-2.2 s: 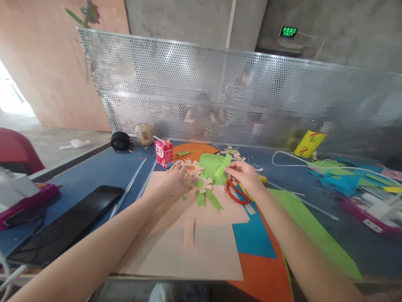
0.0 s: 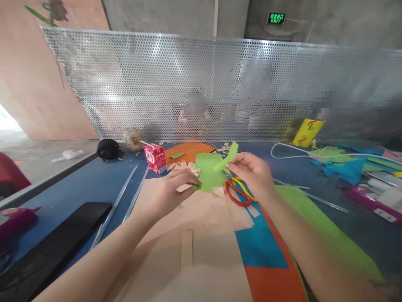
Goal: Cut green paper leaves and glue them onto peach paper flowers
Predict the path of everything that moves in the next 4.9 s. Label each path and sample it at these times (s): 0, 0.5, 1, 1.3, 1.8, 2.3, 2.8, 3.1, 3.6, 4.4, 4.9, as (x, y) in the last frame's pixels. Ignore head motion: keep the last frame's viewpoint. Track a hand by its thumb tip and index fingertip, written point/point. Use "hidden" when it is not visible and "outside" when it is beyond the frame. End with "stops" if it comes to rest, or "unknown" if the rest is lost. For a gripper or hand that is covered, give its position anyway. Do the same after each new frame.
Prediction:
peach paper flower with green leaves: (199, 184) (202, 182) (204, 182) (203, 182) (203, 183) (203, 182) (202, 182) (202, 181) (203, 177) (204, 179) (205, 181)
green paper leaf strip: (227, 158) (235, 172) (231, 174) (227, 176) (226, 175) (224, 172) (224, 168) (222, 165) (227, 159) stops
left hand: (196, 187)/(198, 185) (185, 188)/(194, 189) (188, 190)/(196, 190) (190, 191)/(197, 189) (192, 192)/(195, 187) (192, 190)/(195, 186) (190, 187)/(192, 185) (190, 186)/(191, 182) (191, 184)/(187, 175) (196, 183)/(190, 182) (199, 184)/(191, 185)
right hand: (227, 166)/(231, 164) (231, 178)/(232, 177) (227, 181)/(228, 181) (226, 182)/(226, 182) (226, 183)/(225, 181) (223, 182)/(221, 178) (223, 180)/(225, 177) (223, 177)/(224, 173) (225, 173)/(224, 167) (221, 173)/(217, 172) (221, 171)/(219, 177)

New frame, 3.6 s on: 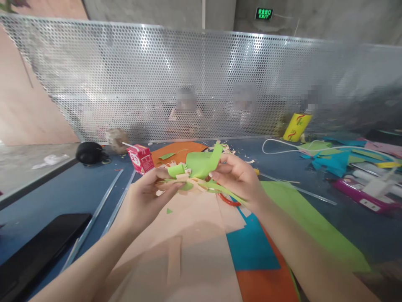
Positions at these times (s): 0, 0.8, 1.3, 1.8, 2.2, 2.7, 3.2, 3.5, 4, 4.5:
peach paper flower with green leaves: (189, 180) (190, 182) (192, 184) (193, 187) (193, 188) (193, 187) (190, 186) (191, 187) (192, 189) (192, 192)
green paper leaf strip: (214, 159) (214, 161) (216, 162) (214, 162) (212, 163) (212, 165) (205, 162) (204, 163) (202, 164) (203, 166)
left hand: (177, 188)/(173, 178) (182, 186)/(176, 186) (186, 187)/(177, 189) (190, 188)/(179, 190) (191, 189)/(181, 191) (190, 188)/(180, 190) (188, 185)/(176, 187) (190, 186)/(179, 187) (191, 186)/(182, 186) (192, 188)/(186, 180)
right hand: (211, 175)/(211, 168) (208, 174)/(204, 174) (208, 173)/(207, 179) (207, 175)/(204, 179) (207, 175)/(204, 182) (206, 177)/(203, 175) (203, 178)/(205, 176) stops

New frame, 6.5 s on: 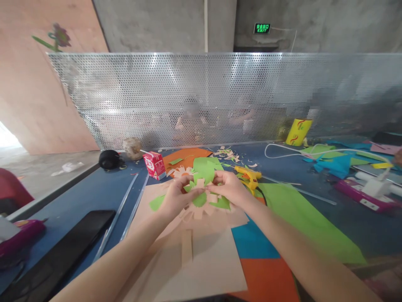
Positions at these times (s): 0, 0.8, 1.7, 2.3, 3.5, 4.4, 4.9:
peach paper flower with green leaves: (200, 195) (199, 196) (200, 194) (199, 195) (198, 197) (193, 184) (195, 186)
green paper leaf strip: (209, 173) (226, 193) (226, 190) (226, 196) (224, 202) (207, 184) hidden
left hand: (205, 190)/(199, 183) (203, 188)/(198, 182) (204, 189)/(201, 182) (204, 189)/(200, 182) (203, 191)/(197, 176) (191, 191)/(197, 195) (192, 192)/(201, 189)
right hand: (206, 188)/(204, 183) (215, 175)/(214, 172) (208, 184)/(204, 176) (209, 178)/(208, 180) (207, 188)/(209, 184) (208, 193)/(209, 181) (208, 187)/(212, 183)

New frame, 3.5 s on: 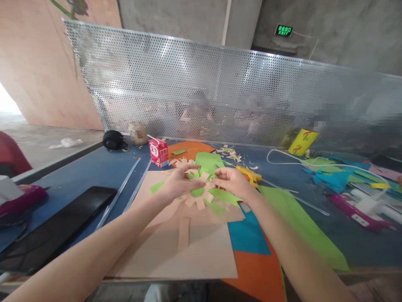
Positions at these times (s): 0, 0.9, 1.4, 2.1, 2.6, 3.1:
peach paper flower with green leaves: (199, 188) (199, 175) (200, 176) (189, 165) (184, 162) (186, 157)
green paper leaf strip: (224, 196) (212, 176) hidden hidden hidden (203, 180)
yellow hot glue gun: (249, 176) (249, 176) (249, 176) (249, 176) (246, 173) (257, 145)
left hand: (206, 183)/(201, 168) (196, 181)/(201, 185) (197, 182)/(206, 180) (192, 177)/(198, 177) (186, 173)/(194, 172) (188, 177)/(191, 180)
right hand: (210, 181)/(212, 177) (213, 185)/(214, 174) (212, 179)/(216, 176) (231, 169)/(226, 168) (243, 177)/(247, 179) (252, 157)/(252, 148)

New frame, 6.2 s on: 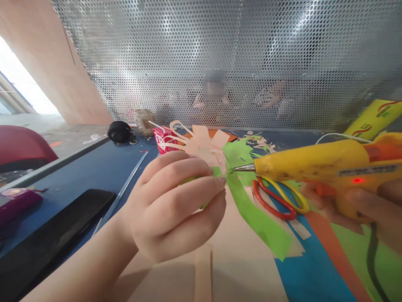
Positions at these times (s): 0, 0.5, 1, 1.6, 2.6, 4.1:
peach paper flower with green leaves: (204, 159) (203, 159) (210, 162) (211, 171) (243, 197) (242, 188)
green paper leaf strip: (256, 216) (248, 207) (223, 142) hidden (268, 204) (261, 176)
yellow hot glue gun: hidden (316, 171) (284, 155) (291, 179) stops
left hand: (212, 195)/(214, 207) (215, 190)/(227, 195) (196, 164)/(206, 161) (208, 178)/(224, 176) (245, 213)/(261, 202) (237, 190)/(238, 177)

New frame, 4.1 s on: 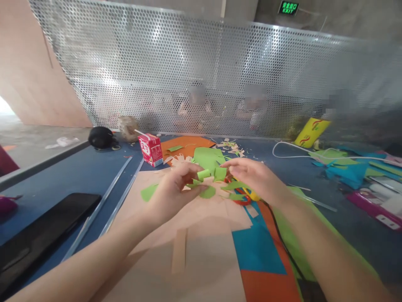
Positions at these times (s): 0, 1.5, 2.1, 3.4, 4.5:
peach paper flower with green leaves: (208, 183) (207, 180) (201, 180) (196, 178) (196, 183)
green paper leaf strip: (220, 174) (217, 175) (208, 166) (206, 165) (209, 170)
left hand: (205, 185)/(205, 175) (200, 184)/(206, 176) (200, 180)/(195, 165) (196, 176)/(192, 162) (198, 182)/(198, 165)
right hand: (228, 172)/(222, 170) (223, 176)/(218, 177) (211, 165)/(209, 171) (204, 176)/(202, 165) (205, 179)/(202, 173)

